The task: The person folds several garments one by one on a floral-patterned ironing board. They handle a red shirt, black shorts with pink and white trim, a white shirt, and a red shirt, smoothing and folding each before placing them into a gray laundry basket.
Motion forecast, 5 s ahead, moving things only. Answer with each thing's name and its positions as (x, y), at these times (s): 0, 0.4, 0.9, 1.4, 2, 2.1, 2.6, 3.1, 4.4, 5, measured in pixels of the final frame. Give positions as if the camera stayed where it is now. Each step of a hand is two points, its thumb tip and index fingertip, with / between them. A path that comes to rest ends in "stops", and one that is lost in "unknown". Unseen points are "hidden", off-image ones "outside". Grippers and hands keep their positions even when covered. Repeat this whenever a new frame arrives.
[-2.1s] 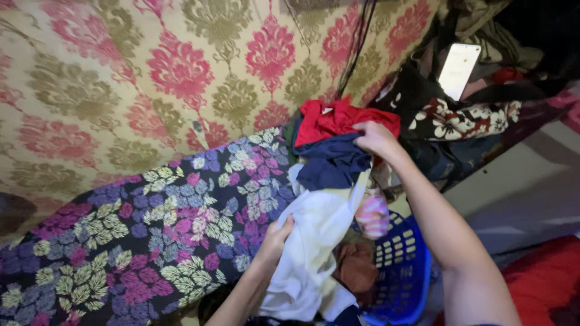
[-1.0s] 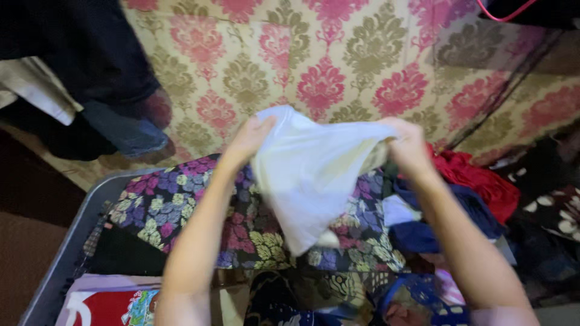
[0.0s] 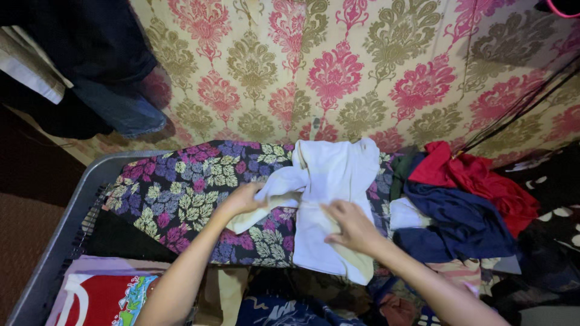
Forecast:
white shirt: (331, 195) (339, 168) (352, 177) (355, 174) (353, 181) (348, 183) (364, 177) (360, 129) (391, 175) (357, 179)
left hand: (265, 201)/(266, 183) (286, 160)/(297, 161) (304, 168)/(311, 172) (350, 186)/(348, 178) (346, 168)/(350, 169) (319, 139)/(329, 141) (347, 108)/(358, 105) (286, 29)/(302, 22) (394, 146)/(390, 109) (391, 97)/(395, 97)
right hand: (335, 226)/(334, 208) (389, 166)/(390, 163) (346, 180)/(340, 178) (357, 181)/(353, 182) (375, 179)/(375, 180) (410, 173)/(410, 171) (417, 167)/(446, 136) (446, 135)/(445, 131) (418, 110)/(412, 104) (391, 148)/(381, 142)

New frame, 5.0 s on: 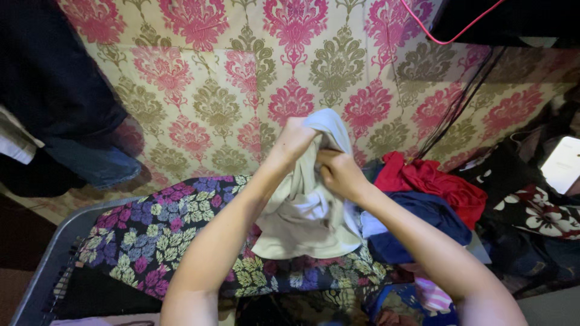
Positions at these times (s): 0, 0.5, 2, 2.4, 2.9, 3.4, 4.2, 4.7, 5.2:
white shirt: (308, 195) (326, 160) (296, 174) (307, 168) (310, 175) (281, 182) (315, 173) (329, 181) (328, 162)
left hand: (319, 122)/(324, 121) (310, 133)/(318, 121) (257, 122)/(256, 118) (311, 197)/(301, 204) (279, 140)/(280, 138) (297, 102)/(287, 106) (276, 193)/(274, 183) (297, 178)/(294, 174) (280, 141)/(286, 135)
right hand: (330, 162)/(321, 159) (369, 101)/(353, 100) (347, 137)/(329, 129) (361, 90)/(337, 87) (386, 103)/(369, 102) (301, 188)/(302, 184) (345, 112)/(340, 111) (368, 108)/(365, 110) (390, 105)/(383, 104)

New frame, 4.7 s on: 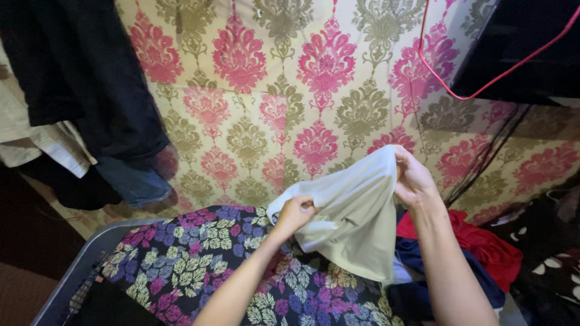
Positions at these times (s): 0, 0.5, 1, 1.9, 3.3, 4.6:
white shirt: (349, 216) (349, 197) (325, 203) (364, 186) (250, 183) (238, 248)
left hand: (316, 209)/(314, 205) (305, 172)/(311, 167) (301, 158)/(316, 148) (282, 203)/(281, 189) (29, 146)/(31, 144) (168, 305)/(166, 298)
right hand: (392, 150)/(389, 151) (413, 148)/(406, 147) (325, 210)/(319, 207) (463, 141)/(443, 119) (418, 111)/(419, 94) (343, 243)/(347, 241)

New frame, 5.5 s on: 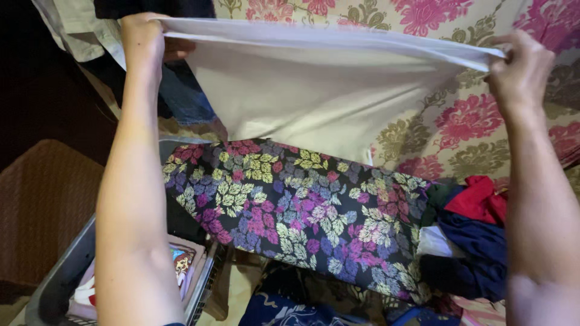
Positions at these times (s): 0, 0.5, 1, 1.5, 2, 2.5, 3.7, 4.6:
white shirt: (313, 81) (349, 92) (372, 122) (372, 118) (328, 188) (324, 213) (334, 183) (355, 112)
left hand: (160, 22)/(180, 18) outside (317, 125)/(320, 102) (221, 60)/(219, 51) (176, 229)/(185, 219) (224, 246)/(207, 252) (229, 173)/(219, 183) (200, 81)/(204, 67)
right hand: (500, 55)/(493, 41) (502, 60)/(516, 30) (446, 50)/(439, 56) (525, 67)/(522, 70) (469, 162)/(464, 167) (472, 230)/(466, 235) (430, 180)/(428, 181) (497, 118)/(502, 102)

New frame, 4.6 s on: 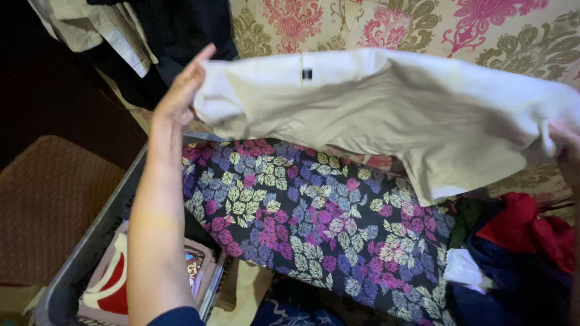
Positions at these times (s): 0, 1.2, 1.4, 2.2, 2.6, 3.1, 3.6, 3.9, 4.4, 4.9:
white shirt: (381, 113) (313, 187) (313, 191) (317, 206) (311, 206) (309, 202) (312, 198) (315, 199) (312, 211) (314, 207)
left hand: (204, 69)/(209, 51) (179, 174)/(181, 173) (173, 178)/(174, 176) (276, 227)/(278, 200) (234, 201)/(220, 178) (219, 183)/(221, 177) (189, 164)/(206, 163) (183, 156)/(186, 153) (247, 128)/(238, 132) (237, 111)/(240, 105)
right hand: (547, 129)/(553, 109) (449, 246)/(441, 245) (455, 260)/(445, 257) (385, 250)/(383, 224) (371, 214)/(373, 199) (261, 148)/(266, 139) (272, 204)/(247, 199) (292, 194)/(285, 183) (396, 177)/(400, 181) (409, 177)/(410, 177)

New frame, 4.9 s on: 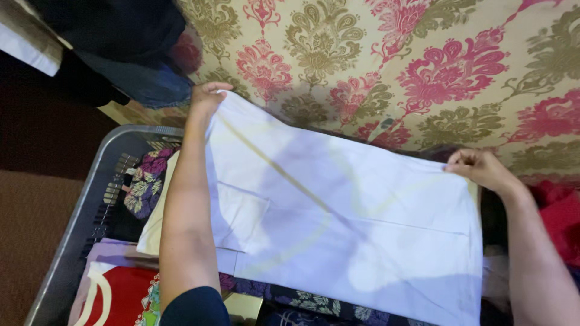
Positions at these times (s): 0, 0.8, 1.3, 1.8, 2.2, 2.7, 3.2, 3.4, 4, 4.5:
white shirt: (331, 213) (316, 243) (320, 228) (323, 234) (326, 228) (316, 237) (315, 233) (316, 230) (422, 233) (328, 236)
left hand: (227, 96)/(231, 89) (163, 210)/(171, 200) (189, 182)/(177, 171) (166, 205)/(159, 189) (193, 137)/(181, 128) (277, 185)/(278, 159) (365, 270)/(370, 233) (367, 265)/(371, 228) (465, 279)/(459, 239) (239, 192)/(280, 182)
right hand: (449, 170)/(450, 170) (499, 285)/(486, 267) (337, 226)/(332, 214) (293, 226)/(284, 205) (387, 223)/(391, 204) (475, 261)/(495, 246) (464, 286)/(471, 287) (467, 276)/(458, 265) outside (373, 242)/(356, 189)

